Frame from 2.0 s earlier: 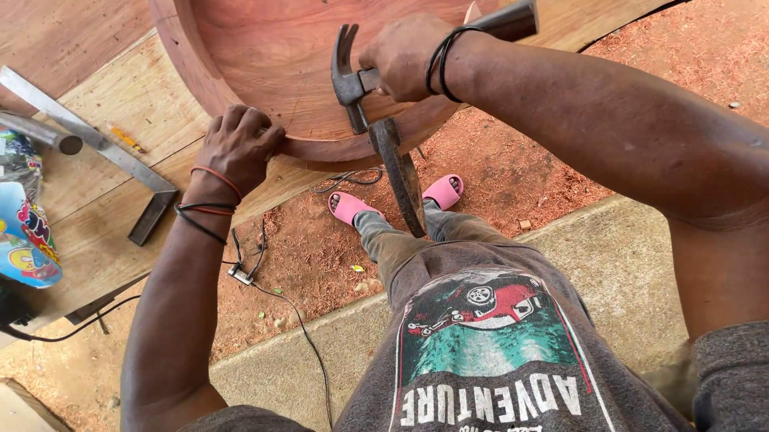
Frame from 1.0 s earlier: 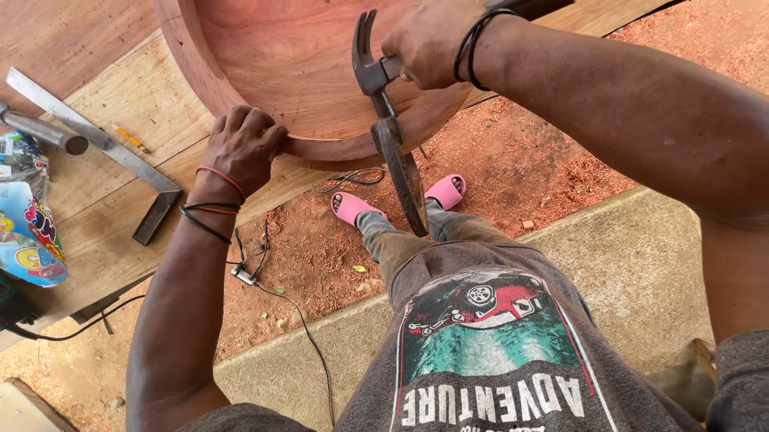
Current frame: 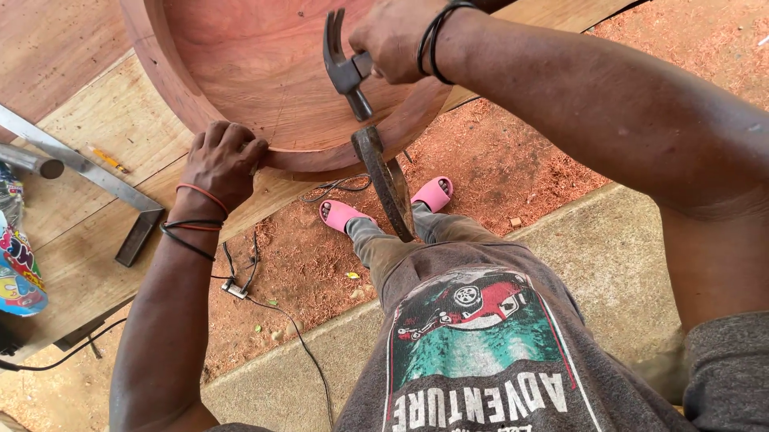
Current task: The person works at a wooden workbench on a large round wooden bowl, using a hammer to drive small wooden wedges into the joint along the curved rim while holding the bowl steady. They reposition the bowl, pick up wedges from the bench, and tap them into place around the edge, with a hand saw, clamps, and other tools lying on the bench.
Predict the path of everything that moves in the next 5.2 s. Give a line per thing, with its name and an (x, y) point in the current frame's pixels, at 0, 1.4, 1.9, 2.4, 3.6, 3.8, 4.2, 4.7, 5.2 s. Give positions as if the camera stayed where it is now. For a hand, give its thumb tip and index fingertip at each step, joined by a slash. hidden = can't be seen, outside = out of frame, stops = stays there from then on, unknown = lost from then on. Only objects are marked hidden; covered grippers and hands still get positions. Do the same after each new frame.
claw hammer: (406, 43) (403, 62) (426, 65) (411, 74) (412, 54) (414, 61) (481, 20) (542, 65) (533, 69)
left hand: (260, 160)/(263, 148) (259, 159)/(263, 145) (250, 180)/(221, 160) (251, 163)/(260, 147) (255, 162)/(265, 146) (252, 164)/(263, 146) (262, 156)/(265, 146) (257, 160)/(262, 150) (253, 158)/(261, 148)
right hand: (381, 71)/(372, 55) (376, 85)/(368, 70) (393, 87)/(400, 63) (380, 97)/(370, 71) (378, 79)/(367, 59) (381, 91)/(366, 71) (446, 19)/(453, 7) (516, 48)/(522, 37) (509, 55)/(519, 43)

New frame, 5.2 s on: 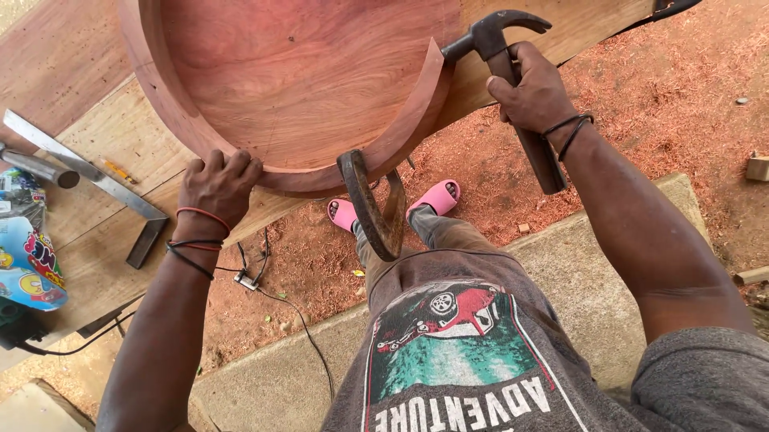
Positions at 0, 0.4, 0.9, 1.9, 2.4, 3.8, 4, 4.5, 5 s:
claw hammer: (515, 94) (518, 97) (513, 99) (515, 98) (516, 100) (515, 102) (546, 80) (393, 29) (389, 40)
right hand: (491, 80)/(502, 67) (493, 78)/(504, 66) (496, 75)/(507, 65) (496, 80)/(507, 71) (500, 77)/(511, 70) (492, 87)/(503, 77) (507, 67)/(522, 45) (399, 36)/(380, 41) (401, 48)/(384, 51)

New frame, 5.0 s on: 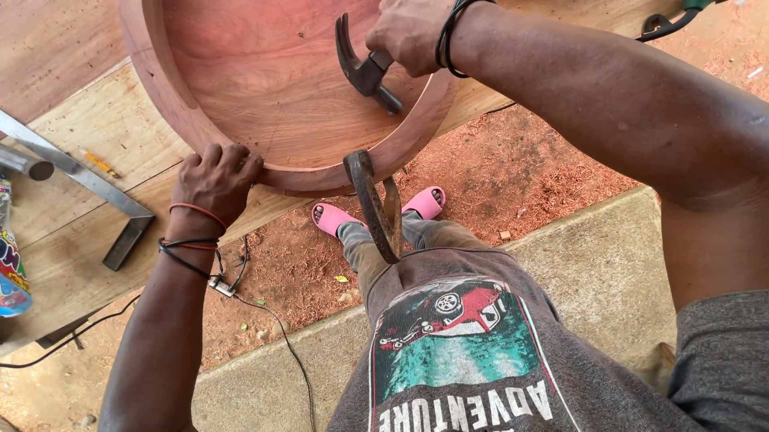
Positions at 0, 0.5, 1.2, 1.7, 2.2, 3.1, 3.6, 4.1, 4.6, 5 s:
claw hammer: (396, 43) (384, 58) (585, 165) (372, 365) (294, 318) (232, 263) (227, 262) (223, 261) (227, 261) (234, 279)
small wooden block: hidden hidden (184, 202) (257, 205) (316, 207) (299, 211) (306, 204) (305, 204) (303, 205) (286, 205)
left hand: (245, 170)/(253, 161) (248, 169)/(253, 161) (193, 216)/(182, 184) (268, 246)/(275, 232) (319, 203)/(332, 204) (290, 204)/(309, 205) (307, 194)/(313, 191) (305, 193)/(314, 190) (305, 194)/(311, 190) (293, 196)/(301, 197)
right hand: (408, 51)/(391, 54) (397, 60)/(385, 68) (566, 140)/(566, 147) (389, 340)/(385, 343) (298, 302)/(315, 302) (256, 253)/(261, 253) (258, 255)/(256, 251) (261, 260)/(259, 256) (259, 250)/(253, 246) (265, 273)/(259, 266)

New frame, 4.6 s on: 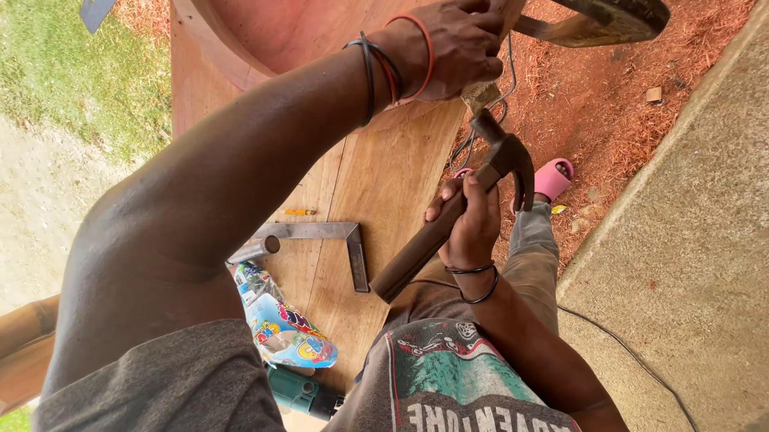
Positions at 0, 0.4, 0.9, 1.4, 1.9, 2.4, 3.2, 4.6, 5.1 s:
claw hammer: (454, 212) (475, 227) (443, 223) (440, 220) (465, 225) (611, 182) (611, 110) (630, 273) (619, 246)
small wooden block: (481, 96) (465, 111) (468, 108) (463, 110) (462, 112) (468, 113) (475, 106) (397, 101) (394, 101)
left hand: (474, 81)/(476, 74) (464, 93)/(472, 89) (465, 91)/(469, 86) (463, 92)/(471, 88) (463, 94)/(466, 90) (472, 93)/(469, 87) (469, 84)/(471, 84) (396, 87)/(384, 76) (397, 91)/(384, 77)
right hand: (475, 177)/(466, 180) (500, 199)/(488, 198) (478, 190)/(463, 192) (463, 186)/(451, 191) (488, 192)/(478, 187) (561, 210)/(573, 171) (549, 161)/(561, 128) (616, 281)/(650, 292) (601, 253)/(625, 256)

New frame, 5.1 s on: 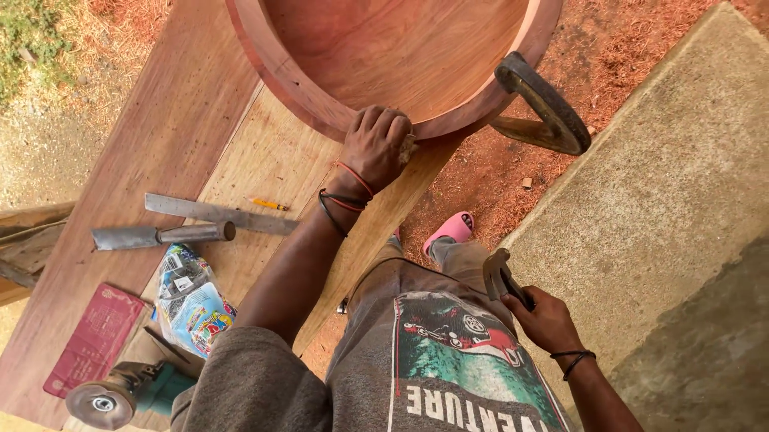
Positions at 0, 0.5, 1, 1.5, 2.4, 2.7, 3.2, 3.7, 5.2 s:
claw hammer: (517, 294) (695, 196) outside (409, 146) (415, 216) (418, 219) (419, 212) (424, 218) outside
small wooden block: (407, 148) (374, 166) (430, 205) (439, 154) hidden hidden hidden hidden (443, 139)
left hand: (412, 141)/(407, 127) (385, 146)/(375, 147) (423, 219)/(417, 194) (449, 145)/(441, 154) (454, 127)/(448, 126) (456, 130)/(447, 130) (457, 132)/(444, 134) (460, 129)/(444, 133) (453, 128)/(420, 137)
right hand: (507, 298)/(517, 302) (670, 221)/(666, 209) outside (436, 150)/(414, 140) (467, 227)/(462, 222) (466, 228)/(466, 240) (465, 221)/(465, 225) (472, 230)/(466, 220) outside

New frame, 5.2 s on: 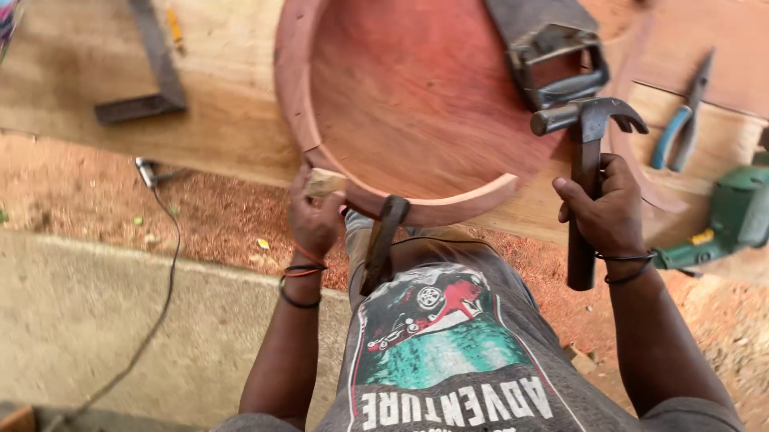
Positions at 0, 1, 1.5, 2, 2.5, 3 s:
claw hammer: (585, 180) (561, 162) (482, 117) (534, 156) stops
small wooden block: (324, 186) (306, 177) (332, 181) (395, 146) (256, 142) (219, 58)
hand saw: (543, 24) (543, 24) (543, 24) (543, 24) outside hidden
left hand: (336, 190)/(318, 165) (317, 185)/(314, 170) (349, 189)/(330, 176) (397, 161)/(378, 142) (268, 150)/(246, 143) (259, 117)/(235, 81)
right hand: (559, 181)/(578, 169) (543, 164)/(552, 146) (466, 127)/(467, 96) (519, 166)/(524, 136) (557, 108)/(556, 75) unknown

